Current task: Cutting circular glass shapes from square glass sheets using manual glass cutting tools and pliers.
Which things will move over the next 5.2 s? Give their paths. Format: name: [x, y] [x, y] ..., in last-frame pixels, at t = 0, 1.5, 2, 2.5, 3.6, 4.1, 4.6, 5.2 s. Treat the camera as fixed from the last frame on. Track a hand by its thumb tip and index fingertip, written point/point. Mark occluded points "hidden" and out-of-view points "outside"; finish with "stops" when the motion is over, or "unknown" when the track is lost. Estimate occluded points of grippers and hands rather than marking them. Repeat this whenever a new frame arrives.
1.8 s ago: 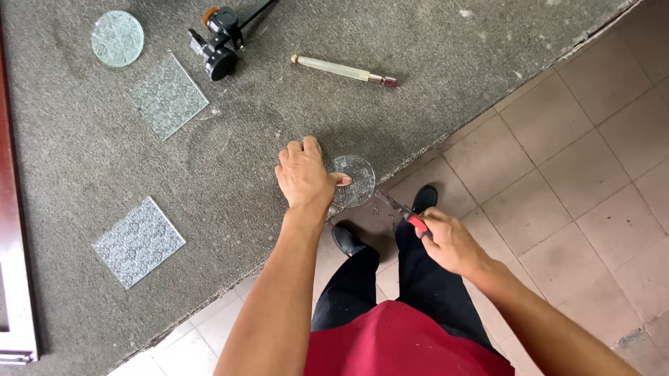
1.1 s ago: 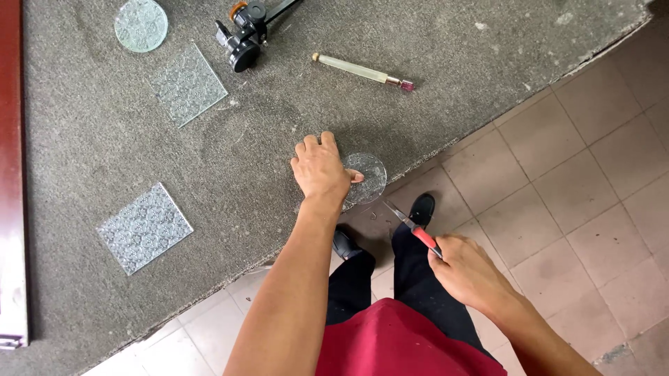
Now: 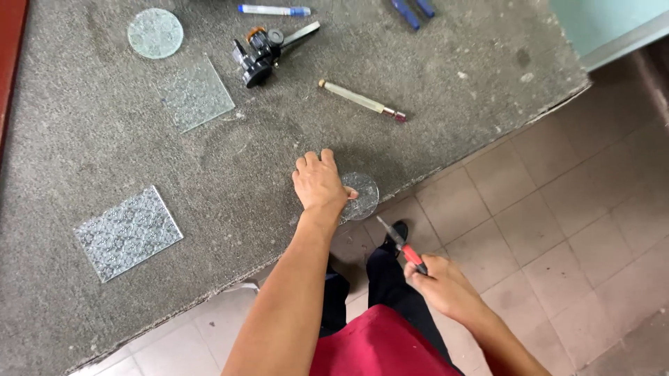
round patterned glass disc: [355, 196] outside outside [160, 25] [155, 31] stops
red and black pliers: [406, 249] [228, 91] [417, 73] [417, 59] stops
square patterned glass sheet: [195, 94] [195, 94] [195, 94] [195, 94] [196, 99] [231, 119] [282, 149] [283, 148]
black circle glass cutter with amber cap: [263, 54] [263, 54] [263, 54] [263, 54] [266, 46] [323, 77] [334, 117] [305, 151]
right hand: [415, 275]/[413, 280] [238, 110]/[236, 116] [434, 95]/[429, 77] [395, 92]/[396, 75] [298, 38]/[286, 20] [353, 87]/[351, 105] [361, 138]/[361, 146] [332, 159]/[333, 149]

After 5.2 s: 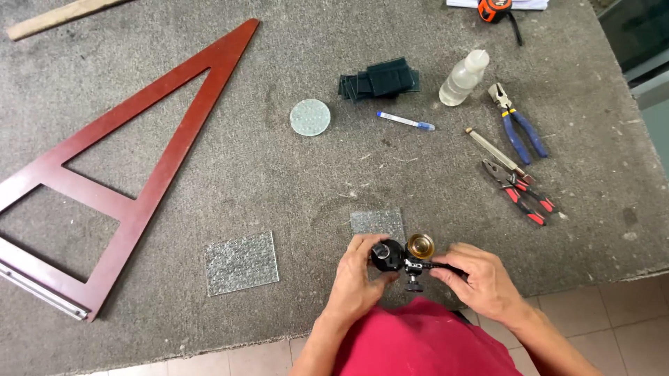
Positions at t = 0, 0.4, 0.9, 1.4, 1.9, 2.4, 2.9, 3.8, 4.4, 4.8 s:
black circle glass cutter with amber cap: [412, 261] [404, 239] [401, 235] [401, 234] [397, 233] [397, 234] [396, 234] [378, 230] [384, 231] [385, 233]
left hand: [393, 277]/[389, 240] [385, 255]/[381, 224] [389, 255]/[368, 219] [390, 258]/[368, 219] [386, 252]/[370, 223] [388, 249]/[372, 219] [381, 252]/[374, 221] stops
right hand: [433, 274]/[435, 265] [436, 247]/[437, 242] [447, 225]/[445, 227] [445, 222]/[445, 217] [442, 222]/[444, 217] [445, 222]/[445, 219] [442, 223]/[444, 222] [371, 236]/[373, 224] [371, 227]/[383, 229] [370, 217]/[384, 220]

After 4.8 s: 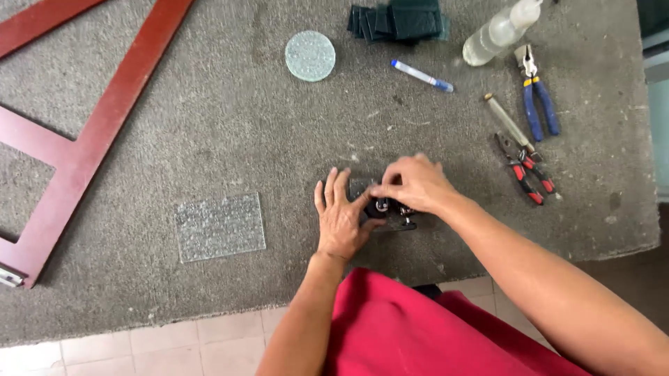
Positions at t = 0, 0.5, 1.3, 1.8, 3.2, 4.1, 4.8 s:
black circle glass cutter with amber cap: [393, 207] [405, 204] [412, 200] [407, 206] [380, 238] [376, 178] [405, 199]
left hand: [381, 225]/[373, 187] [362, 187]/[321, 133] [367, 190]/[331, 119] [365, 187]/[329, 123] [406, 254]/[402, 222] [401, 263]/[378, 228] [386, 264]/[370, 229]
right hand: [375, 187]/[388, 190] [456, 195]/[460, 189] [447, 199]/[454, 202] [445, 206]/[453, 212] [369, 247]/[328, 233] [370, 160]/[380, 120] [420, 197]/[457, 173]

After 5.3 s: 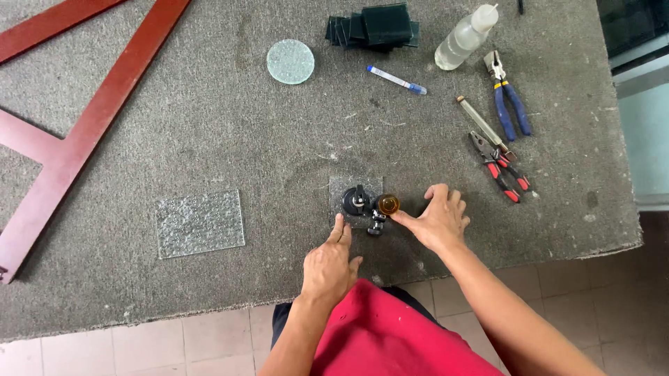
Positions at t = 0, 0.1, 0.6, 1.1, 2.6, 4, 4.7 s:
black circle glass cutter with amber cap: [378, 208] [376, 204] [377, 213] [380, 215] [383, 198] [257, 129] [257, 129]
pen-style glass cutter with brass end: [484, 126] [484, 126] [484, 126] [484, 126] [476, 121] [384, 220] [425, 253]
left hand: [358, 262]/[344, 226] [355, 256]/[342, 219] [363, 218]/[356, 193] [359, 215]/[362, 185] [380, 211]/[373, 193] [271, 191]/[262, 186] [355, 207]/[335, 202]
right hand: [391, 213]/[428, 196] [392, 207]/[425, 187] [360, 203]/[361, 190] [361, 211]/[361, 191] [478, 132]/[485, 127] [387, 243]/[388, 237] [431, 274]/[428, 251]

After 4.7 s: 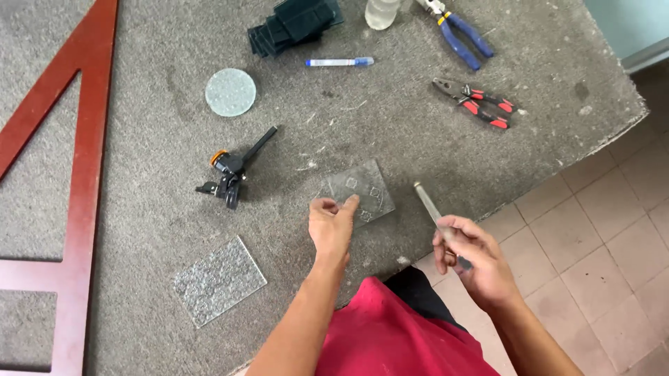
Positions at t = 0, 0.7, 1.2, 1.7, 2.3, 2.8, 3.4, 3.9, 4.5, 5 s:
square patterned glass sheet: [361, 193] [361, 187] [355, 190] [353, 190] [353, 203] [359, 218] [363, 210] [349, 199] [333, 200] [340, 214]
pen-style glass cutter with brass end: [439, 221] [444, 199] [431, 205] [424, 201] [423, 196] [421, 193] [434, 204] [422, 226] [409, 204] [409, 201]
left hand: [356, 200]/[337, 202] [345, 191]/[344, 195] [341, 194]/[340, 198] [337, 197]/[336, 200] [340, 204]/[335, 206] [347, 212]/[342, 210] [357, 205]/[354, 201] [353, 214]/[353, 215] [331, 216]/[331, 214] [339, 228]/[340, 226]
right hand: [453, 238]/[442, 216] [474, 187]/[448, 190] [461, 193]/[438, 196] [453, 194]/[431, 198] [451, 184]/[431, 191] [445, 181]/[427, 188] [402, 184]/[402, 196] [405, 193]/[396, 212] [443, 188]/[421, 199] [446, 179]/[424, 190]

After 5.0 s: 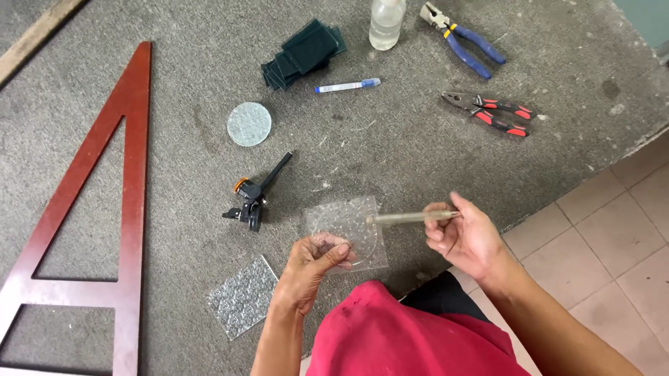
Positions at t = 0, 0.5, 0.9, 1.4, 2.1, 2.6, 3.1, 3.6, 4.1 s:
square patterned glass sheet: [345, 235] [354, 244] [354, 230] [386, 238] [394, 236] [389, 227] [383, 232] [369, 227] [369, 227]
pen-style glass cutter with brass end: [416, 217] [416, 218] [434, 186] [422, 186] [434, 178] [431, 156] [409, 145] [423, 155] [454, 250]
left hand: [345, 249]/[346, 246] [355, 256]/[350, 250] [349, 240]/[350, 231] [374, 239]/[371, 229] [389, 220]/[384, 223] [383, 217]/[381, 219] [375, 243]/[373, 240] [351, 260]/[339, 268] [356, 243]/[321, 229]
right hand: [454, 194]/[430, 207] [456, 189]/[430, 204] [453, 168]/[439, 175] [443, 161]/[426, 175] [449, 150]/[436, 165] [452, 137]/[440, 150] [497, 128]/[495, 113] [423, 175]/[436, 174] [427, 252]/[423, 242]

